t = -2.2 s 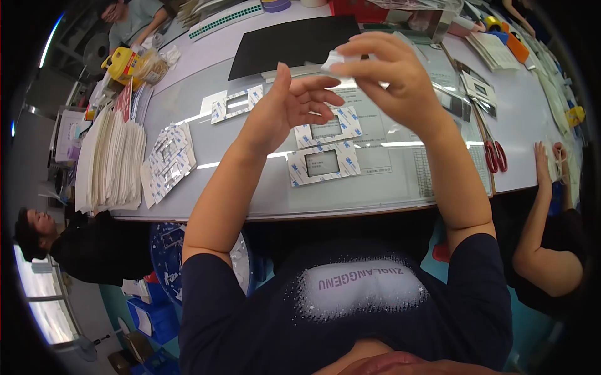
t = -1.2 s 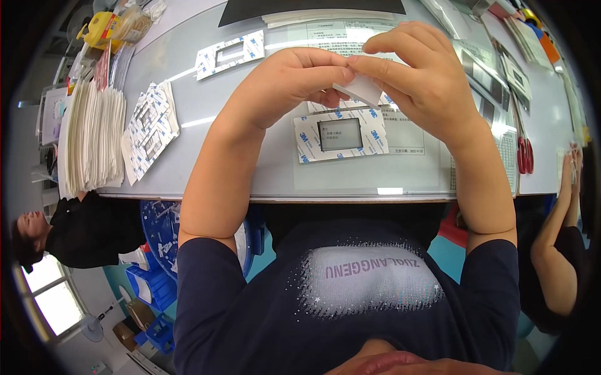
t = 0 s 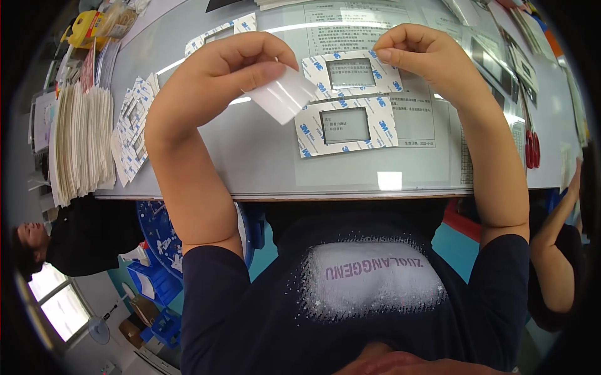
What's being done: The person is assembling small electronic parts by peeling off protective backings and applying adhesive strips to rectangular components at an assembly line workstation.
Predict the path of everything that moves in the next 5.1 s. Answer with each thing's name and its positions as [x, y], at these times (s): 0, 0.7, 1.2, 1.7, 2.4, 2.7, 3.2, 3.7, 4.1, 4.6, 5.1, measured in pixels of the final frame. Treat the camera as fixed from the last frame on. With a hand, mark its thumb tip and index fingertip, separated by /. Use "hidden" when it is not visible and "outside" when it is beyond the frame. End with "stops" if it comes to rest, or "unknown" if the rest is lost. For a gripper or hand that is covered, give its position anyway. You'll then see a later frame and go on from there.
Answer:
white square backing paper: [283, 96] [302, 133] [314, 138] [300, 141] hidden hidden hidden hidden hidden hidden hidden
white square backing paper: hidden hidden hidden hidden [447, 1] outside [359, 57] [364, 74] [370, 74] [371, 79] [276, 169]
left hand: [278, 66]/[288, 67] [306, 112]/[325, 90] [314, 116]/[334, 83] [303, 115]/[329, 82] [141, 224]/[131, 215] [258, 116]/[278, 81] [353, 54]/[370, 44] [359, 62]/[379, 59] [366, 62]/[382, 61] [361, 40]/[357, 69] [267, 136]/[271, 143]
right hand: [378, 54]/[376, 52] [379, 61]/[377, 59] [379, 59]/[377, 59] [381, 54]/[380, 28] [459, 15]/[462, 11] outside [387, 40]/[382, 19] [391, 51]/[375, 38] [392, 52]/[383, 41] [397, 64]/[385, 52] [393, 103]/[392, 99]

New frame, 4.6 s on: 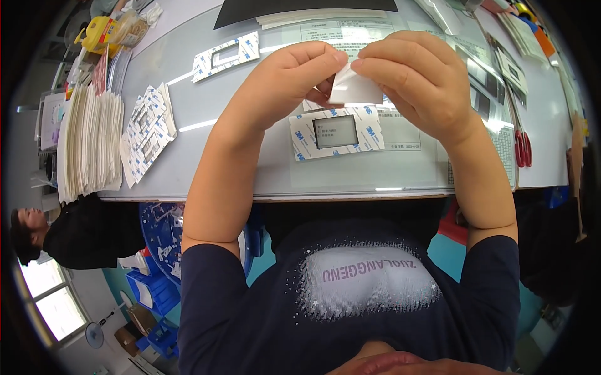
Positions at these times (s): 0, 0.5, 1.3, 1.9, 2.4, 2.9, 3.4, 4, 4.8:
white square backing paper: [353, 87] [273, 170] [295, 193] [312, 189] [315, 189] [271, 191] [222, 201] hidden hidden
small clear window film: hidden [348, 124] [339, 129] [336, 129] [336, 130] hidden hidden hidden hidden
sheet of two panels with 3M backing: [335, 112] [335, 112] [335, 112] [335, 112] [335, 112] [339, 120] [300, 175] [323, 182] [344, 201]
left hand: [344, 54]/[342, 80] [265, 140]/[269, 147] [294, 166]/[291, 167] [307, 161]/[302, 165] [305, 165]/[304, 166] [257, 158]/[267, 171] [204, 179]/[220, 186] [180, 228]/[180, 233] [293, 213]/[299, 197]
right hand: [376, 73]/[361, 62] [376, 109]/[376, 106] [358, 115]/[360, 113] [359, 118]/[354, 103] [357, 145]/[351, 109] [343, 191]/[337, 129] [296, 141]/[259, 93] [353, 209]/[312, 202] [380, 199]/[379, 157]

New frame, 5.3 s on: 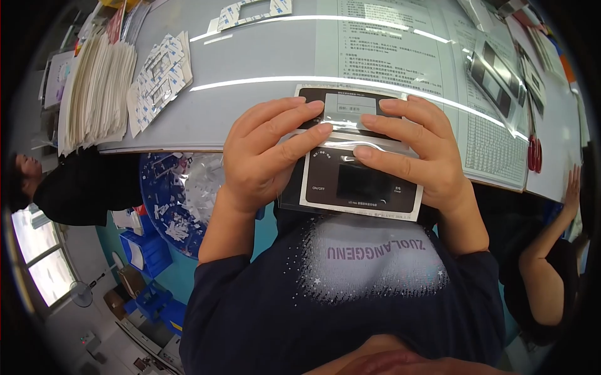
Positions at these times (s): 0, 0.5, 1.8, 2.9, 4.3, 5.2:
sheet of two panels with 3M backing: [357, 143] [168, 71] [157, 77] stops
clear sheet of two black panels: [493, 77] [493, 77] [504, 77] [370, 80] [361, 83] [357, 22]
clear protective film sheet: hidden hidden hidden [373, 82] [360, 86] hidden
left hand: [309, 143]/[327, 124] [144, 100]/[128, 88] [245, 85]/[249, 62] [305, 93]/[311, 60] [318, 104]/[317, 65] [308, 33]/[296, 60]
right hand: [381, 168]/[360, 150] [423, 131]/[416, 111] [504, 108]/[504, 95] [388, 133]/[372, 118] [331, 38]/[334, 34] [531, 38]/[532, 33]

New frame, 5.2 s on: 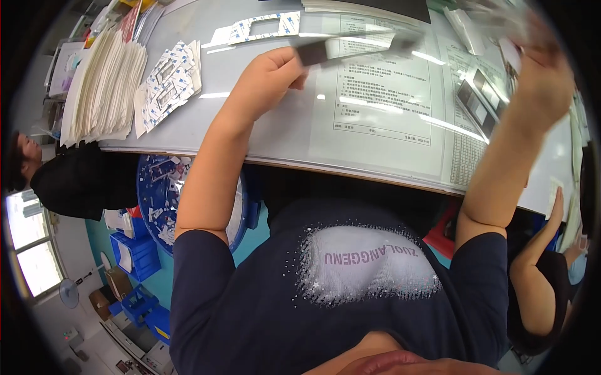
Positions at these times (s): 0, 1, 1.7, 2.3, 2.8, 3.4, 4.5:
clear sheet of two black panels: [355, 48] [362, 101] stops
3M adhesive frame: [265, 27] [265, 27] [264, 28] [376, 29] [423, 48] [419, 47] [424, 66]
stack of 3M adhesive frames: [265, 29] [265, 29] [264, 30] [375, 31] [424, 48] [424, 47] [419, 62]
left hand: [311, 56]/[298, 80] [131, 162]/[132, 163] [242, 29]/[231, 17] [359, 17]/[361, 4] [403, 30]/[416, 21] [397, 31]/[410, 19] [400, 46]/[408, 39]
right hand: [514, 57]/[515, 53] [469, 60]/[462, 34] [420, 34]/[413, 29] [373, 78]/[382, 61] [397, 76]/[413, 69] [394, 77]/[407, 64] [420, 51]/[422, 33]

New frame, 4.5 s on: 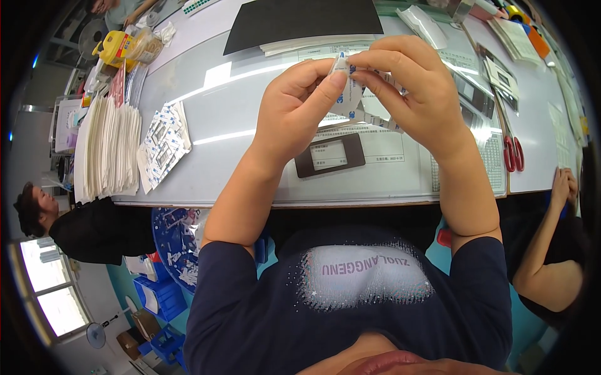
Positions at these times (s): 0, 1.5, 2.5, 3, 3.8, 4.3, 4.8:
3M adhesive frame: [368, 91] [362, 86] [309, 41] [322, 93] [331, 117] stops
stack of 3M adhesive frames: [351, 96] [223, 97] stops
left hand: [340, 79]/[351, 66] [276, 75]/[267, 63] [262, 79]/[256, 80] [289, 112]/[279, 114] [298, 138]/[292, 137] stops
right hand: [364, 75]/[357, 58] [386, 66]/[401, 13] [366, 48]/[358, 48] [364, 96]/[378, 100] [376, 126]/[383, 118] stops

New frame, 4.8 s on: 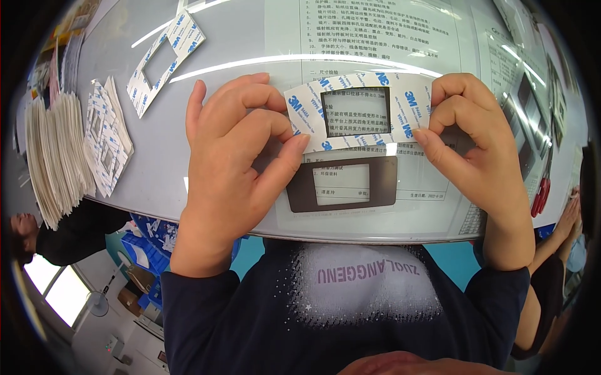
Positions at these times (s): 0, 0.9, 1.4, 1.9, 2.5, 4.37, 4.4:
3M adhesive frame: [356, 112] [358, 112] [363, 151] [373, 221] stops
3M adhesive frame: [163, 62] [163, 62] [163, 62] [163, 62] [146, 52] [409, 192] [411, 192]
stack of 3M adhesive frames: [163, 64] [163, 64] [163, 64] [163, 64] [145, 55] [408, 303] [407, 304]
left hand: [290, 143]/[277, 142] [285, 135]/[301, 109] [294, 135]/[301, 81] [293, 129]/[292, 73] [139, 67]/[123, 56] [360, 183]/[442, 113] [360, 183]/[441, 112]
right hand: [426, 138]/[442, 135] [435, 123]/[413, 91] [413, 115]/[392, 65] [426, 103]/[420, 60] [454, 92]/[451, 42] [420, 150]/[428, 159] [420, 150]/[431, 162]

